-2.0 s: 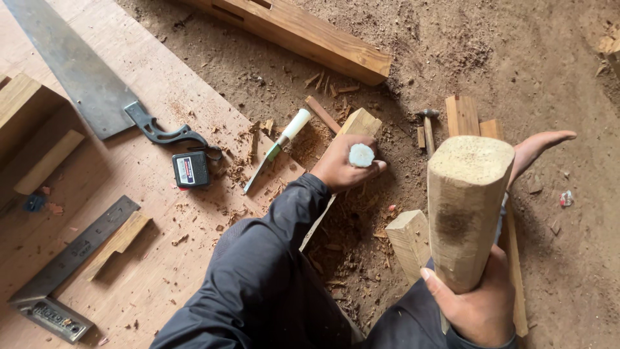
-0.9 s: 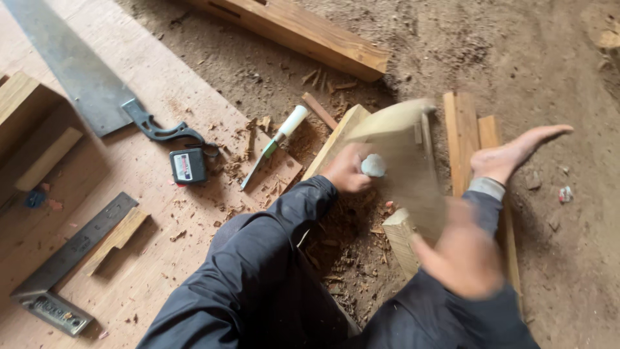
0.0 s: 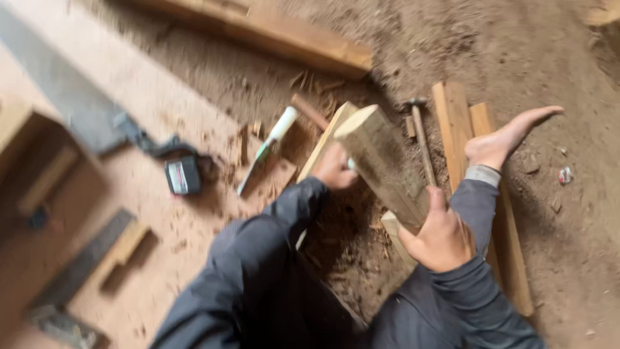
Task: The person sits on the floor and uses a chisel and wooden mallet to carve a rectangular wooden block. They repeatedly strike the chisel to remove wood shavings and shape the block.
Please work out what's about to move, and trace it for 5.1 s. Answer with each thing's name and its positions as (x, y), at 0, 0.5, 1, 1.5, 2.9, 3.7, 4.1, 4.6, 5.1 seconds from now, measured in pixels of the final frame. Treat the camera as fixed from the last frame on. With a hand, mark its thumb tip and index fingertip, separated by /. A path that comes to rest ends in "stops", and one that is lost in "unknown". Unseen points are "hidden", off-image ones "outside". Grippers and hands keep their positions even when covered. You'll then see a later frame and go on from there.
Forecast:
wooden mallet: (383, 170) (545, 204) (529, 226) (510, 217) (391, 185) (439, 201) (439, 197) (470, 179) (387, 168)
wide chisel with worn white handle: (351, 165) (363, 173) (339, 149) (355, 158) (349, 167) (334, 150) (342, 151) (348, 156) (350, 165)
left hand: (356, 169)/(361, 156) (363, 167)/(367, 155) (360, 154)/(343, 152) (372, 161)/(362, 157) (354, 167)/(363, 160) (353, 157)/(340, 153) (358, 159)/(349, 153) (360, 168)/(357, 151) (355, 174)/(360, 152)
right hand: (396, 219)/(430, 183) (457, 247)/(498, 216) (444, 260)/(483, 226) (426, 261)/(457, 230) (403, 243)/(437, 203) (410, 261)/(438, 230) (408, 260)/(440, 227) (413, 244)/(434, 217) (396, 236)/(418, 205)

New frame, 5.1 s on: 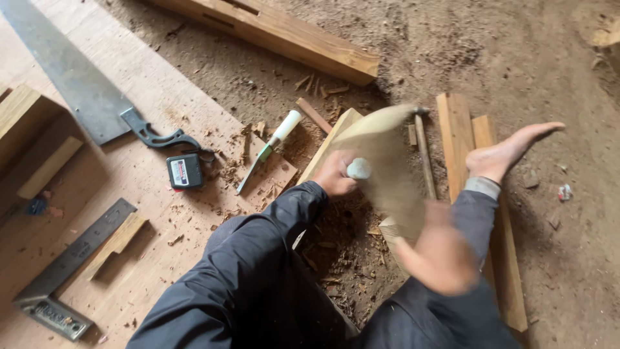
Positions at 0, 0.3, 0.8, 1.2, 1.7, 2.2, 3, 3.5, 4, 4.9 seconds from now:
wooden mallet: (392, 174) (474, 191) (395, 216) (426, 227) (466, 229) (481, 229) (382, 202) (437, 210) (448, 223) (369, 200)
wide chisel with worn white handle: (356, 171) (352, 174) (352, 162) (342, 170) (342, 169) (350, 179) (339, 170) (331, 163) (342, 176) (332, 193)
left hand: (359, 180)/(365, 159) (356, 183)/(356, 167) (364, 169)/(369, 154) (360, 177)/(352, 168) (355, 177)/(350, 167) (361, 183)/(358, 173) (358, 174)/(361, 161) (350, 174)/(341, 169) (352, 183)/(352, 166) (340, 193)/(345, 179)
right hand: (399, 241)/(422, 212) (407, 246)/(426, 221) (392, 271)/(427, 235) (409, 282)/(448, 247) (428, 287)/(465, 252) (430, 285)/(453, 255) (392, 253)/(424, 211) (415, 269)/(447, 242) (417, 280)/(443, 250) (389, 254)/(416, 214)

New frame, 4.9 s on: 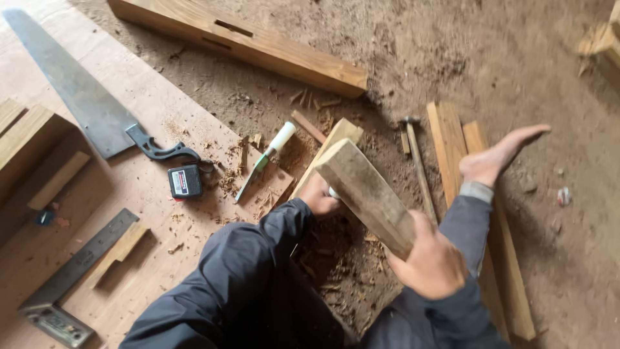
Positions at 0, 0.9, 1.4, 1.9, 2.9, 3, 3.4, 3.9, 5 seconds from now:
wooden mallet: (368, 197) (418, 214) (435, 212) (432, 195) (458, 227) (456, 227) (460, 227) (459, 222) (455, 213)
wide chisel with worn white handle: (332, 192) (328, 166) (341, 180) (335, 156) (228, 142) (227, 138) (229, 152) (228, 171) (228, 171)
narrow chisel with white handle and green band: (263, 161) (263, 161) (263, 161) (263, 161) (263, 161) (263, 161) (263, 161) (291, 148) (339, 144)
left hand: (341, 192)/(345, 179) (348, 168)/(334, 168) (354, 185)/(347, 174) (337, 163)/(338, 147) (218, 121)/(216, 133) (217, 123)/(211, 134) (260, 144)/(239, 136) (278, 148)/(274, 139) (348, 141)/(336, 138)
right hand: (390, 248)/(415, 207) (404, 265)/(440, 231) (406, 270)/(425, 240) (410, 259)/(425, 232) (412, 236)/(428, 221) (410, 236)/(426, 221) (415, 236)/(427, 221) (414, 234)/(433, 219) (401, 227)/(419, 213)

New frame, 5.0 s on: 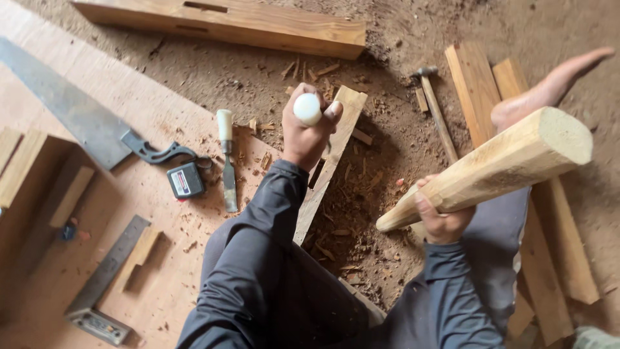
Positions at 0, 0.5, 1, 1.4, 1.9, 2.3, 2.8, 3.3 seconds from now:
wooden mallet: (489, 167) (482, 164) (492, 150) (567, 128) (465, 116) (478, 208) (462, 191) (463, 196)
narrow chisel with white handle and green band: (308, 116) (309, 120) (342, 135) (341, 134) (340, 150) (337, 153) (345, 143) (347, 133)
left hand: (337, 106)/(322, 105) (344, 110)/(330, 113) (361, 137)/(355, 131) (363, 139)/(354, 129) (358, 141)/(356, 136) (352, 132)/(344, 129) (356, 134)/(347, 132) (355, 129)/(340, 120)
right hand: (422, 193)/(444, 173) (409, 192)/(429, 177) (405, 217)/(431, 191) (460, 229)/(492, 202) (430, 210)/(458, 184) (401, 193)/(410, 178) (390, 195)/(405, 182) (391, 202)/(404, 186)

